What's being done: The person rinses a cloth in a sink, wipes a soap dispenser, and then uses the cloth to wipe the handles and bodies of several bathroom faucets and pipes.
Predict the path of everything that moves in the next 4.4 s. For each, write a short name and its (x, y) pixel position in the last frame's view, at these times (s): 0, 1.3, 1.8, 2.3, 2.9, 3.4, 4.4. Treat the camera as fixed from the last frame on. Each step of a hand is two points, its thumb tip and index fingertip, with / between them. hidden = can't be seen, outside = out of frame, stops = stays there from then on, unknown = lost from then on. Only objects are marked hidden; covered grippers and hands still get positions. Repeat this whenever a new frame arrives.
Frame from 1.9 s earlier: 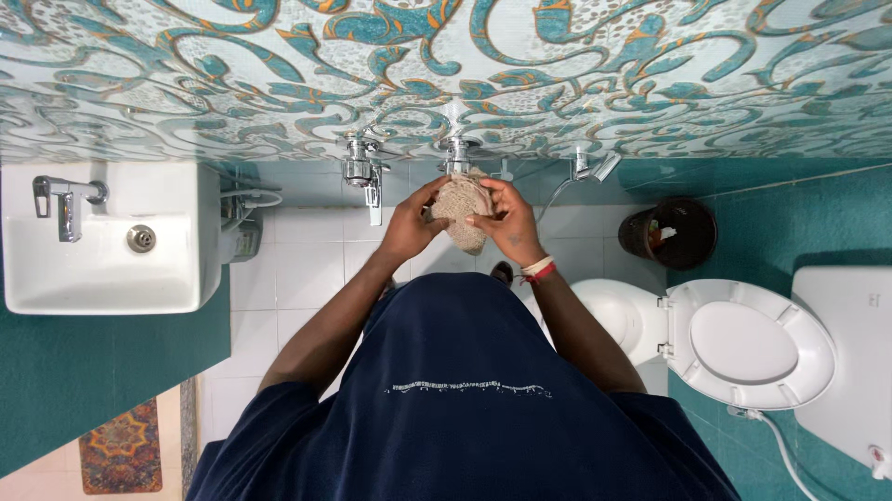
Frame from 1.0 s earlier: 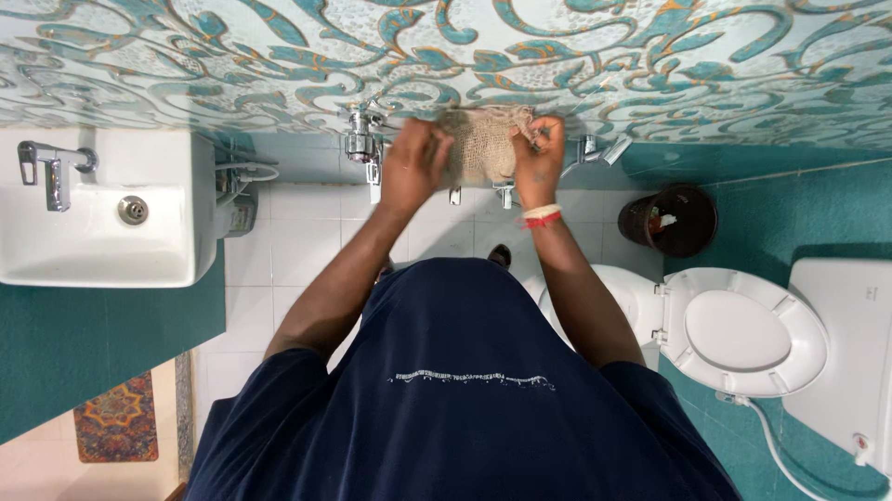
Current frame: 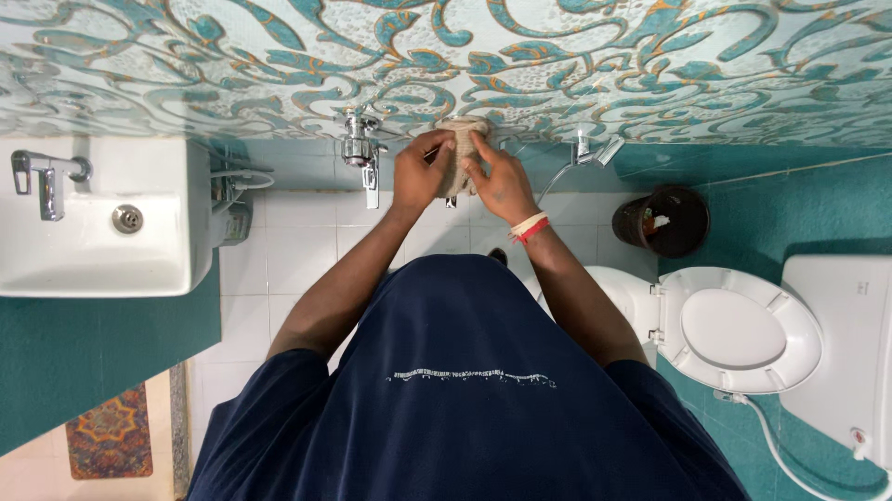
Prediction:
left hand: (451, 147)/(451, 134) (466, 126)/(448, 138) (459, 125)/(446, 142) stops
right hand: (464, 165)/(473, 131) (482, 125)/(489, 140) (475, 124)/(492, 143) (473, 124)/(486, 146) (479, 123)/(493, 150) (468, 117)/(486, 141) (479, 120)/(482, 140)

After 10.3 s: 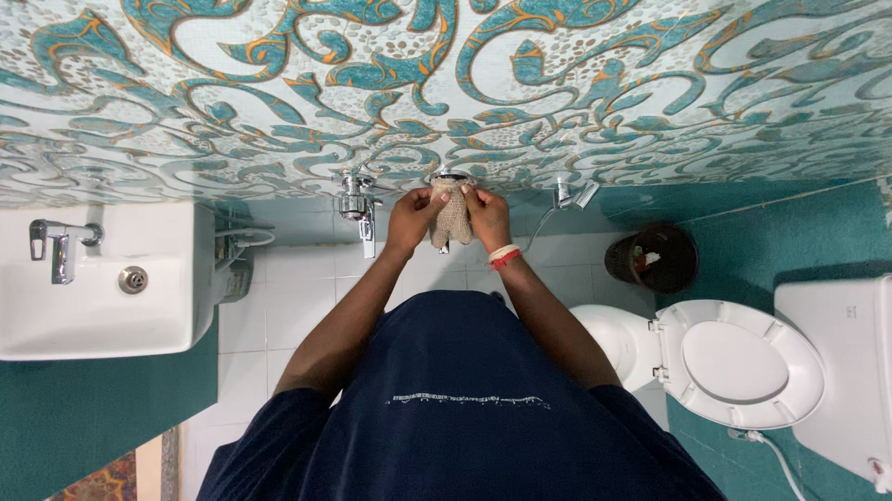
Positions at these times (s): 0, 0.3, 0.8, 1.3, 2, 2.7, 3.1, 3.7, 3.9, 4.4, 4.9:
beige knitted cloth: (450, 216) (449, 219) (449, 210) (446, 220) (444, 214) (444, 206) (446, 201) (444, 199) (445, 203) (441, 199) (436, 200)
left hand: (443, 197)/(436, 195) (445, 199)/(441, 199) (442, 189)/(444, 197) (441, 201)/(441, 206) (439, 205)/(439, 204) (431, 214)/(425, 193) (434, 212)/(426, 188) (436, 226)/(432, 195) stops
right hand: (465, 189)/(462, 196) (457, 193)/(457, 203) (457, 187)/(456, 200) (453, 203)/(451, 209) (455, 208)/(454, 203) (449, 236)/(453, 202) (448, 241)/(453, 203) (450, 240)/(454, 200) (450, 244)/(457, 201) (448, 242)/(455, 200) (444, 239)/(453, 193)

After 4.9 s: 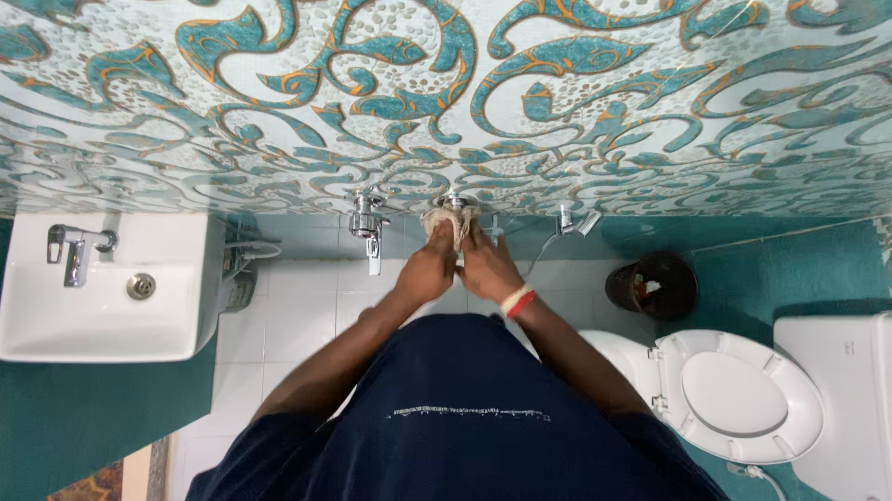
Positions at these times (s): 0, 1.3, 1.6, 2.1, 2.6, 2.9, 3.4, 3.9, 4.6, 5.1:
right hand: (455, 260)/(466, 216) (453, 283)/(457, 240) (454, 281)/(463, 246) (452, 270)/(464, 226) (452, 274)/(463, 233) (457, 272)/(463, 229) (456, 261)/(468, 212) (455, 266)/(466, 213) (455, 263)/(464, 214) (453, 254)/(469, 205)

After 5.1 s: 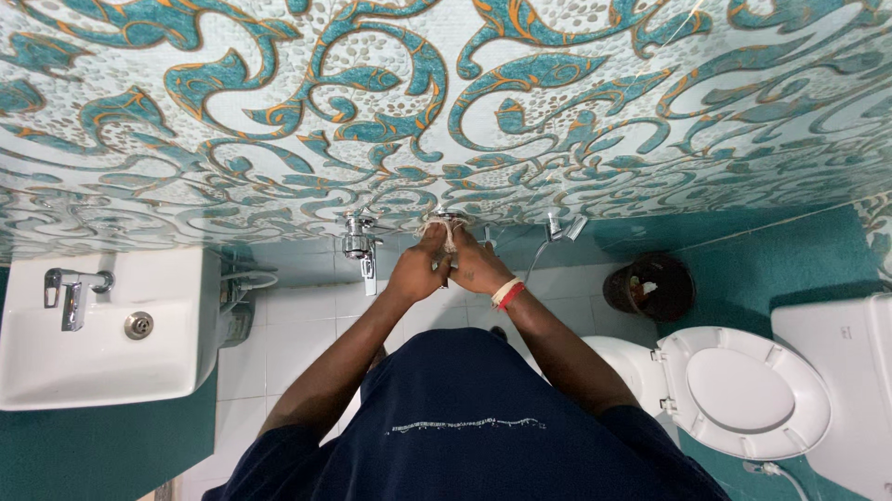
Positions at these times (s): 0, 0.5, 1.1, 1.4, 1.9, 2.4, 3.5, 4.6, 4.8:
beige knitted cloth: (446, 230) (449, 224) (449, 229) (448, 228) (447, 230) (444, 227) (427, 314) (314, 245) (313, 246)
left hand: (448, 264)/(443, 228) (445, 265)/(442, 227) (446, 269)/(444, 232) (446, 267)/(443, 228) (446, 270)/(442, 231) (447, 270)/(440, 228) (416, 331)/(410, 310) (311, 268)/(303, 247) (317, 285)/(308, 254)
right hand: (445, 273)/(456, 224) (446, 270)/(458, 221) (448, 277)/(459, 228) (447, 273)/(457, 224) (447, 277)/(457, 227) (439, 286)/(455, 228) (430, 302)/(436, 298) (328, 289)/(321, 241) (327, 302)/(324, 252)

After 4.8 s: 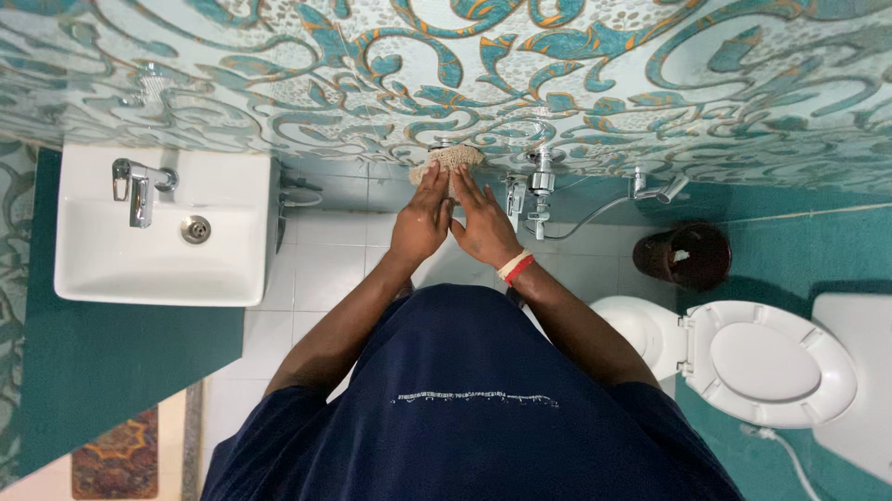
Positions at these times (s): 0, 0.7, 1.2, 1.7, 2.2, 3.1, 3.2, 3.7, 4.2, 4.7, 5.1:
left hand: (446, 202)/(443, 168) (452, 221)/(447, 177) (461, 207)/(455, 167) (450, 214)/(453, 171) (450, 215)/(452, 172) (448, 210)/(450, 165) (448, 211)/(449, 165) (445, 222)/(446, 170) stops

